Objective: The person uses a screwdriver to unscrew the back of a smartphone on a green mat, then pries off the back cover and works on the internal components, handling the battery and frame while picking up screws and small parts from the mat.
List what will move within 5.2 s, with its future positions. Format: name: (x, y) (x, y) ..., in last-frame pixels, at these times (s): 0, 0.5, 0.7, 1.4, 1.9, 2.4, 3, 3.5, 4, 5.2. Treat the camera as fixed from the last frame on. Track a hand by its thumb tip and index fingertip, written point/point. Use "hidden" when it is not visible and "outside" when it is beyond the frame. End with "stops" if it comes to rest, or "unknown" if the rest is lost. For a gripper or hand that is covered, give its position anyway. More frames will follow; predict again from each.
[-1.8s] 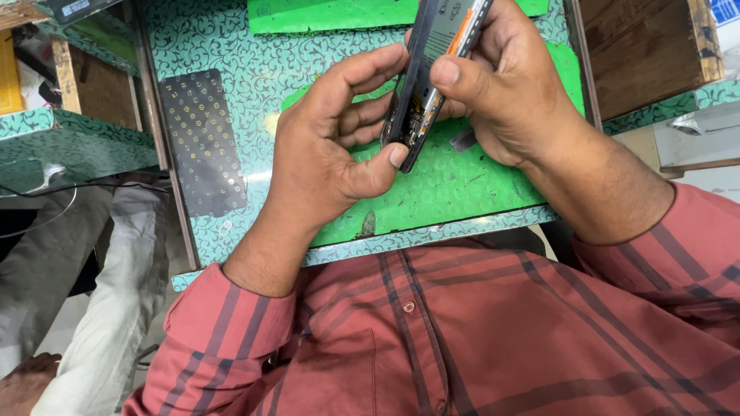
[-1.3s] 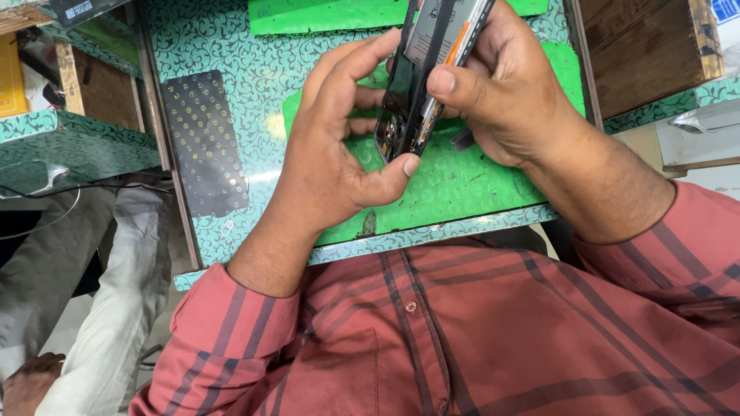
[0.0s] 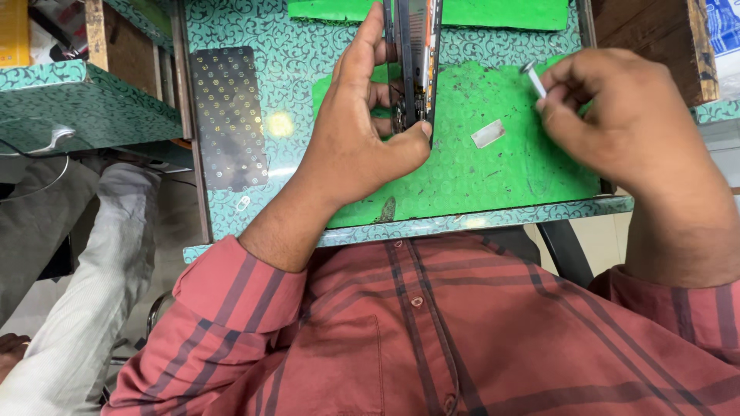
opened smartphone with black frame: (414, 64) (377, 49) (358, 41) (361, 36) (358, 29) (360, 28) (388, 39) (440, 47) (496, 46) (499, 47)
silver precision screwdriver: (539, 87) (558, 101) (578, 139) (485, 158) (476, 171) (503, 120) (498, 95) (478, 209) stops
left hand: (420, 131)/(371, 3) (409, 106)/outside (401, 100)/outside (410, 110)/outside (414, 115)/outside (415, 117)/outside (415, 131)/outside (426, 154)/outside (436, 150)/outside (434, 140)/outside
right hand: (548, 101)/(555, 87) (605, 46)/(534, 120) (632, 97)/(528, 148) (434, 132)/(437, 114) (426, 137)/(424, 109) (465, 110)/(442, 97) (480, 103)/(504, 119) (497, 121)/(481, 22) (491, 111)/outside (521, 106)/outside

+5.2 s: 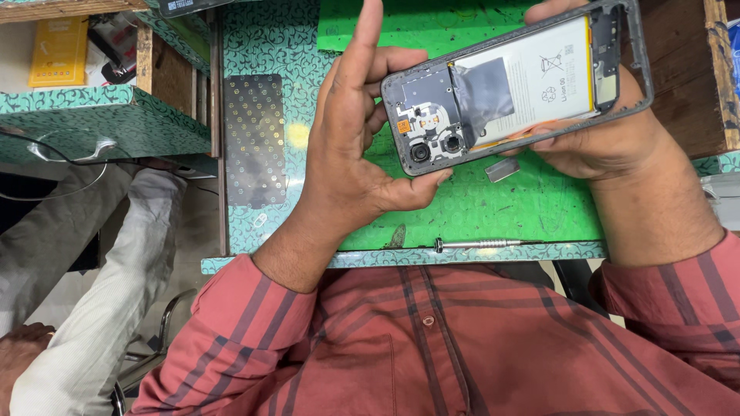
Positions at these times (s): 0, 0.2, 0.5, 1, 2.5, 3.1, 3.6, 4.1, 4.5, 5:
opened smartphone with black frame: (515, 88) (500, 88) (427, 91) (372, 108) (394, 154) (394, 157) (394, 162) (391, 159) (389, 157) (393, 152)
silver precision screwdriver: (486, 244) (486, 244) (486, 244) (484, 233) (515, 71) (509, 78) (518, 67) (528, 56) (456, 120) hidden
left hand: (447, 172)/(363, 11) (442, 168)/(348, 15) (352, 109)/(322, 11) (311, 55)/(353, 27) (358, 71)/(423, 58) (361, 75)/(425, 65) (363, 76)/(428, 73) (355, 72)/(427, 56) (347, 68)/(422, 53) (349, 65)/(421, 51)
right hand: (535, 144)/(533, 10) (536, 143)/(513, 22) (506, 168)/(477, 122) (477, 245)/(478, 224) (509, 75)/(539, 22) (465, 101)/(505, 20) (471, 94)/(524, 7) (507, 53)/(527, 35) (454, 131)/(453, 105) (432, 141)/(448, 52)

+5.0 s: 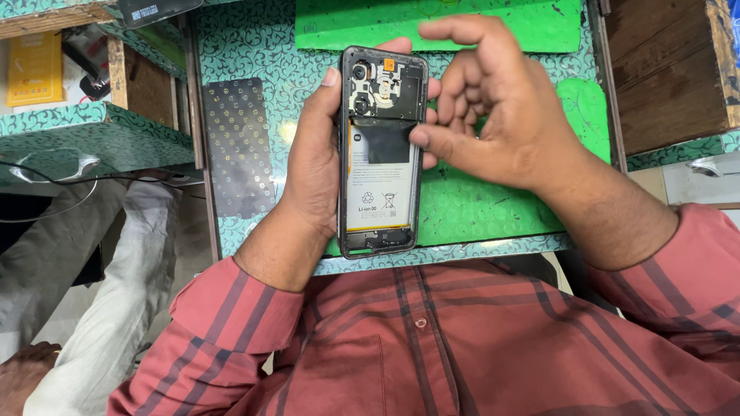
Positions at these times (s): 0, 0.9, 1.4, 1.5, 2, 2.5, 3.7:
opened smartphone with black frame: (383, 151) (394, 161) (394, 164) stops
silver precision screwdriver: hidden hidden hidden hidden hidden (478, 138) (554, 81)
left hand: (330, 65)/(404, 44) (344, 76)/(421, 88) (349, 80)/(421, 93) (349, 82)/(418, 96) (347, 83)/(422, 109) (338, 74)/(420, 66) (348, 76)/(422, 66)
right hand: (422, 137)/(433, 44) (429, 134)/(411, 69) (426, 141)/(415, 72) (426, 142)/(413, 72) (424, 150)/(410, 71) (470, 95)/(459, 42) (568, 70)/(513, 90)

